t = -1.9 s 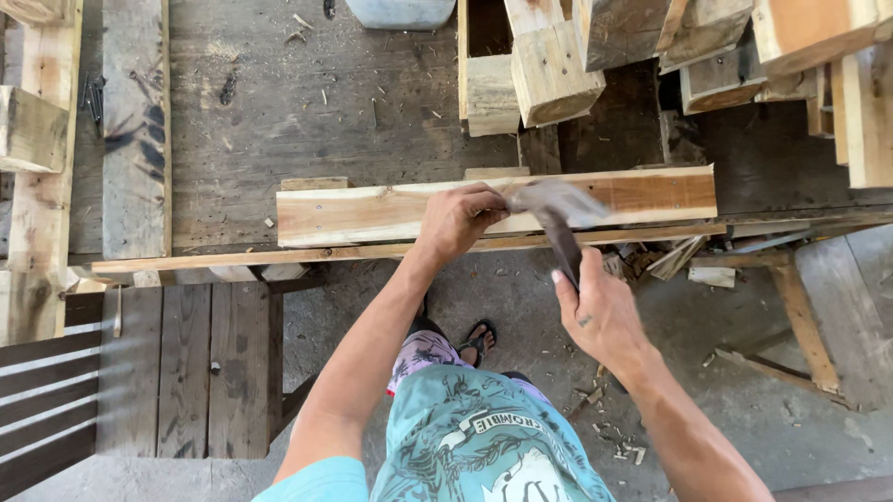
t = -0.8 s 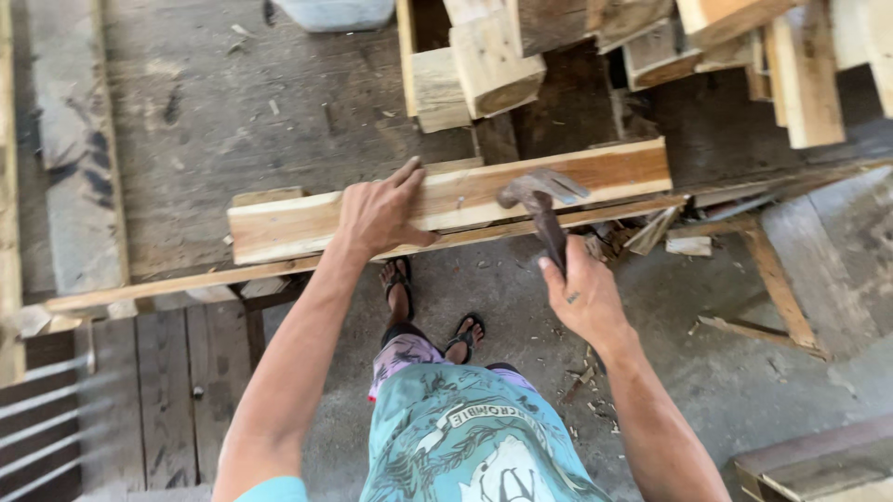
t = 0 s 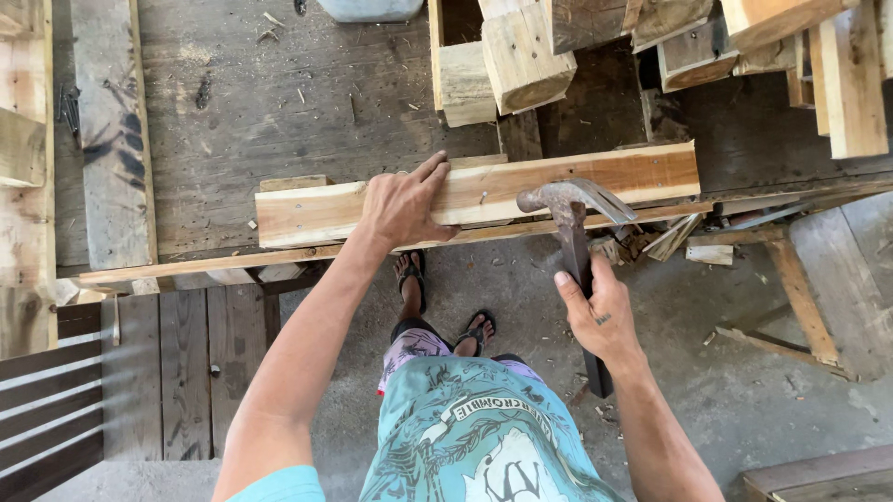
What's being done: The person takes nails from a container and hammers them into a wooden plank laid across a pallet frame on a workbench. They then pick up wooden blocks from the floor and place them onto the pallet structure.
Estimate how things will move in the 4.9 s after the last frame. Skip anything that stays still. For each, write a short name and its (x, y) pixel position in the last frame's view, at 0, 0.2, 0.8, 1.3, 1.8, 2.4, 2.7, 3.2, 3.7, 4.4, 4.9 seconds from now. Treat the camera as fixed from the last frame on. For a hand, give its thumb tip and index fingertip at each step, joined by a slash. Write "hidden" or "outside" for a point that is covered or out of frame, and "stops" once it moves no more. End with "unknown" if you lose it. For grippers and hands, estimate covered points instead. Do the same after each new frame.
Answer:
claw hammer: (575, 251) (577, 253) (577, 257) (577, 248) (543, 235) (547, 233) (602, 223) (580, 228) (542, 239) (549, 243) (566, 239)
left hand: (454, 239)/(439, 161) (454, 237)/(440, 159) (465, 237)/(451, 162) (464, 234)/(450, 164) (464, 235)/(454, 162) (464, 235)/(454, 162) (466, 233)/(455, 160) (467, 232)/(455, 160) (465, 238)/(457, 163) (466, 230)/(454, 154) (462, 225)/(451, 147)
right hand: (561, 274)/(573, 272) (561, 277)/(575, 266) (560, 288)/(573, 272) (557, 280)/(573, 260) (534, 263)/(549, 235) (537, 264)/(554, 240) (586, 258)/(600, 235) (569, 268)/(587, 259) (577, 266)/(592, 257) (550, 278)/(568, 255) (544, 270)/(564, 271)

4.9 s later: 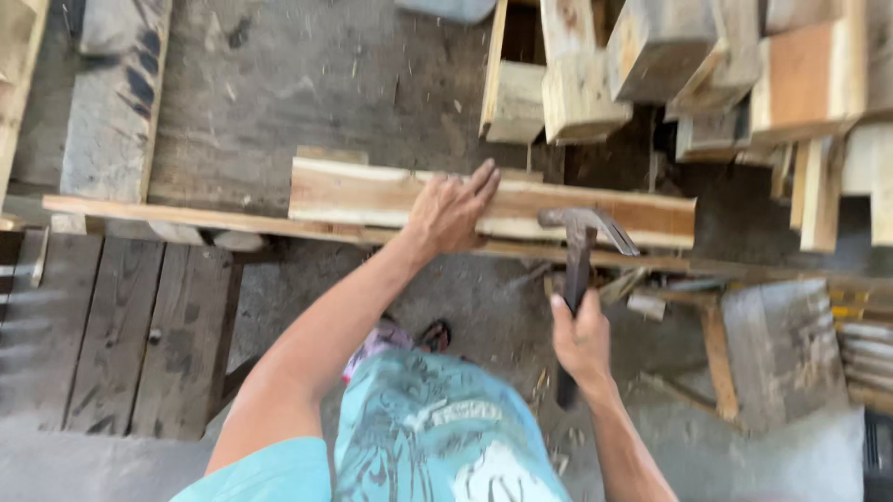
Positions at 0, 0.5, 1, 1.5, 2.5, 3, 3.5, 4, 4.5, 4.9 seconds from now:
claw hammer: (578, 272) (551, 261) (561, 250) (619, 296) (592, 353) (592, 355) (616, 311) (671, 302) (587, 240) (801, 334)
dark nail: hidden hidden hidden hidden hidden hidden (507, 189) (526, 188) stops
left hand: (480, 238)/(491, 163) (477, 234)/(495, 162) (480, 239)/(493, 166) (476, 245)/(488, 179) (485, 196)/(477, 190) (514, 195)/(510, 191) (510, 190)/(507, 186) (527, 193)/(521, 187) (530, 201)/(522, 195) (469, 250)/(462, 164)
right hand: (552, 296)/(568, 300) (545, 283)/(566, 284) (574, 296)/(597, 274) (589, 316)/(597, 326) (563, 361)/(567, 363) (568, 368)/(573, 369) (587, 336)/(595, 327) (636, 316)/(648, 301) (576, 273)/(594, 270) (858, 349)/(863, 307)

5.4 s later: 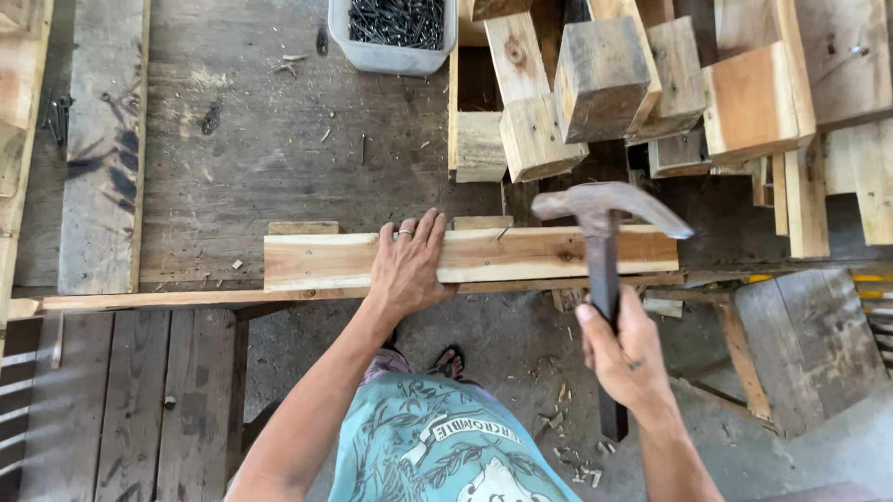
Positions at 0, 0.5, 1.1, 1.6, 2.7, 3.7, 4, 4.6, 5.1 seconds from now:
claw hammer: (603, 272) (597, 272) (716, 247) (648, 276) (732, 274) (509, 177) (419, 86) (375, 26) (375, 26)
two-tone wooden plank with attached blocks: (473, 255) (473, 255) (473, 255) (473, 255) (473, 255) (473, 255) (473, 255) (473, 255) (495, 258)
left hand: (456, 288)/(438, 213) (459, 288)/(445, 215) (461, 287)/(446, 213) (462, 292)/(447, 212) (457, 286)/(448, 208) (422, 280)/(427, 204) (374, 287)/(375, 214) (337, 307)/(334, 212) (231, 231)/(243, 216)
right hand: (586, 309)/(593, 307) (588, 308)/(595, 307) (673, 312)/(682, 310) (634, 318)/(648, 320) (656, 330)/(664, 326) (493, 229)/(497, 234) (422, 80)/(400, 97) (555, 302)/(575, 294) (552, 284)/(571, 216)

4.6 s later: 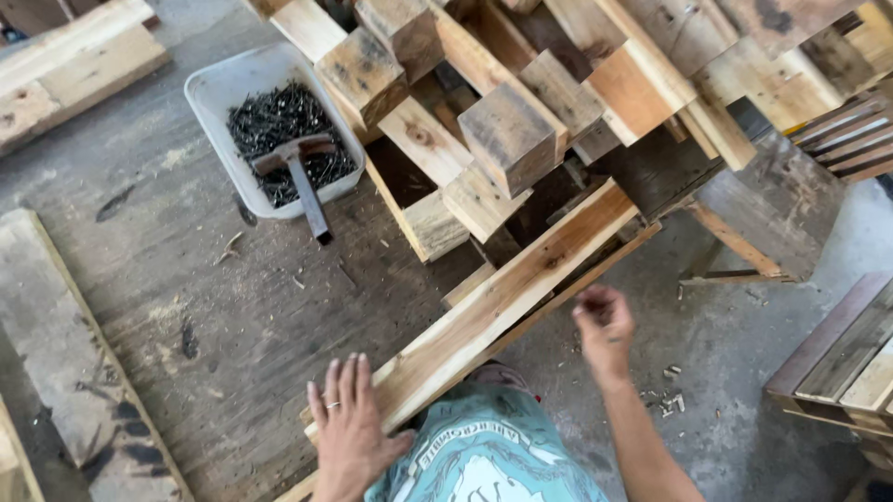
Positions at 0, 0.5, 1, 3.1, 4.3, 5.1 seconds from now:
left hand: (406, 433)/(353, 352) (276, 428)/(273, 404) (378, 432)/(296, 390) (417, 466)/(419, 468) outside (441, 426)/(427, 426)
right hand: (575, 306)/(587, 290) (564, 293)/(547, 233) (560, 274)/(520, 228) (474, 360)/(451, 300) outside (334, 392)/(295, 374)

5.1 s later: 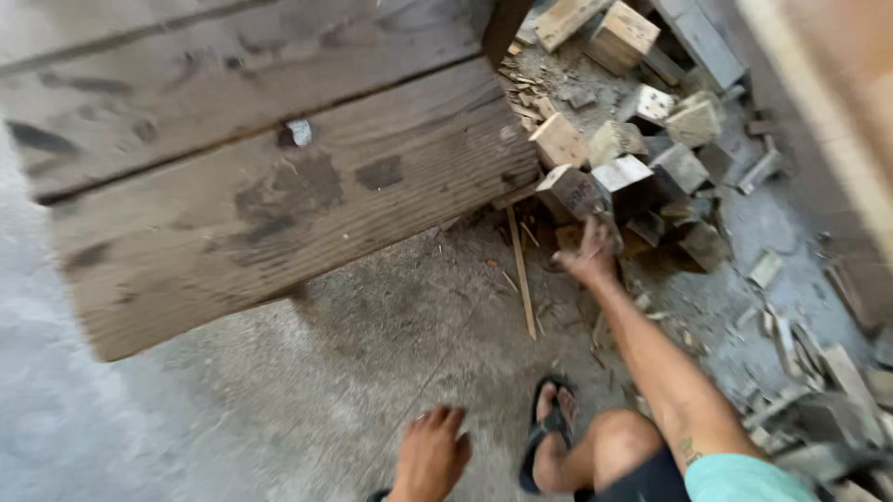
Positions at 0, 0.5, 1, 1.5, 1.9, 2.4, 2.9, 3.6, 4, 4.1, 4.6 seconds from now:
golden-brown wooden block: (603, 234) (552, 278) (531, 320) (500, 336) (472, 378) (436, 343) (435, 342) (434, 343) (437, 346) stops
stained pale wooden block: (645, 230) (645, 230) (645, 230) (645, 230) (645, 230) (645, 230) (647, 243) (659, 286) stops
weathered brown wooden block: hidden (596, 242) (596, 242) (596, 242) (596, 242) (596, 242) (596, 242) (593, 241) (593, 264) (574, 298) (492, 333)
left hand: (467, 432)/(465, 402) (426, 401)/(425, 379) (440, 403)/(436, 376) (444, 393)/(431, 350) (458, 401)/(465, 347) (427, 365)/(420, 319) (425, 360)/(418, 315) (427, 368)/(417, 318) (430, 375)/(418, 324) (431, 375)/(418, 324) (429, 364)/(424, 323)
right hand: (538, 247)/(587, 188) (579, 290)/(534, 259) (560, 335)/(510, 297) (521, 319)/(470, 355) (481, 342)/(464, 376) (624, 211)/(693, 202) (633, 238)/(663, 218) (573, 250)/(633, 208) (574, 286)/(622, 235) (555, 323)/(603, 271) (497, 362)/(509, 304)

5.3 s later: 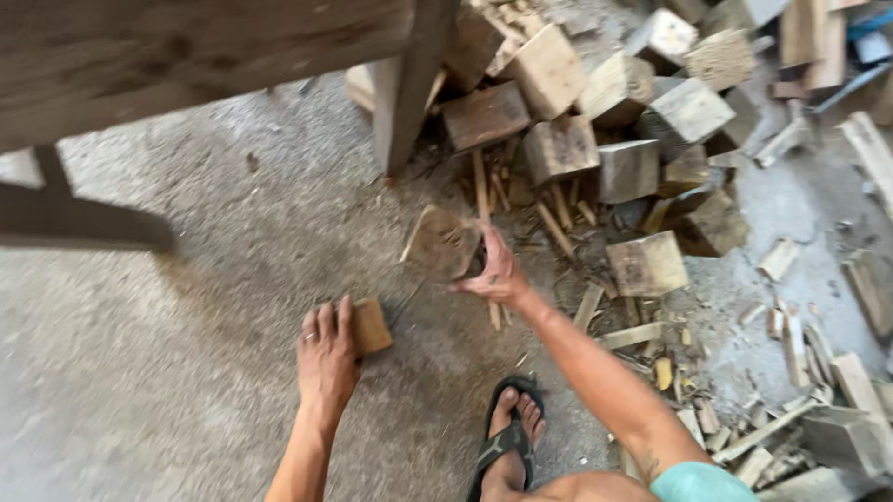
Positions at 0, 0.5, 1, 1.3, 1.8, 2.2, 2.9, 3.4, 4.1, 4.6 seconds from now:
golden-brown wooden block: (364, 326) (364, 328) (356, 316) (309, 287) (296, 299) (296, 299) (296, 299) (284, 288) stops
dark-streaked wooden block: (561, 148) (561, 148) (549, 170) (501, 319) (449, 359) (365, 358) (364, 354) (338, 317) (337, 319) (336, 324)
gray wooden block: (628, 170) (628, 170) (628, 170) (628, 170) (577, 166) (524, 280) (373, 381) (391, 388) (410, 392) (563, 186)
left hand: (354, 360)/(344, 298) (355, 368)/(345, 298) (346, 353)/(330, 291) (349, 337)/(293, 269) (434, 375)/(449, 316) (372, 395)/(351, 324) (362, 393)/(339, 324) (368, 344)/(289, 303) (357, 360)/(294, 303) (363, 359)/(294, 279)
right hand: (453, 283)/(472, 213) (527, 173)/(588, 125) (539, 196)/(578, 138) (518, 361)/(526, 290) (593, 199)/(597, 115) (568, 308)/(545, 252) (460, 383)/(436, 340) (462, 381)/(444, 350) (466, 392)/(433, 328) (570, 249)/(613, 198)

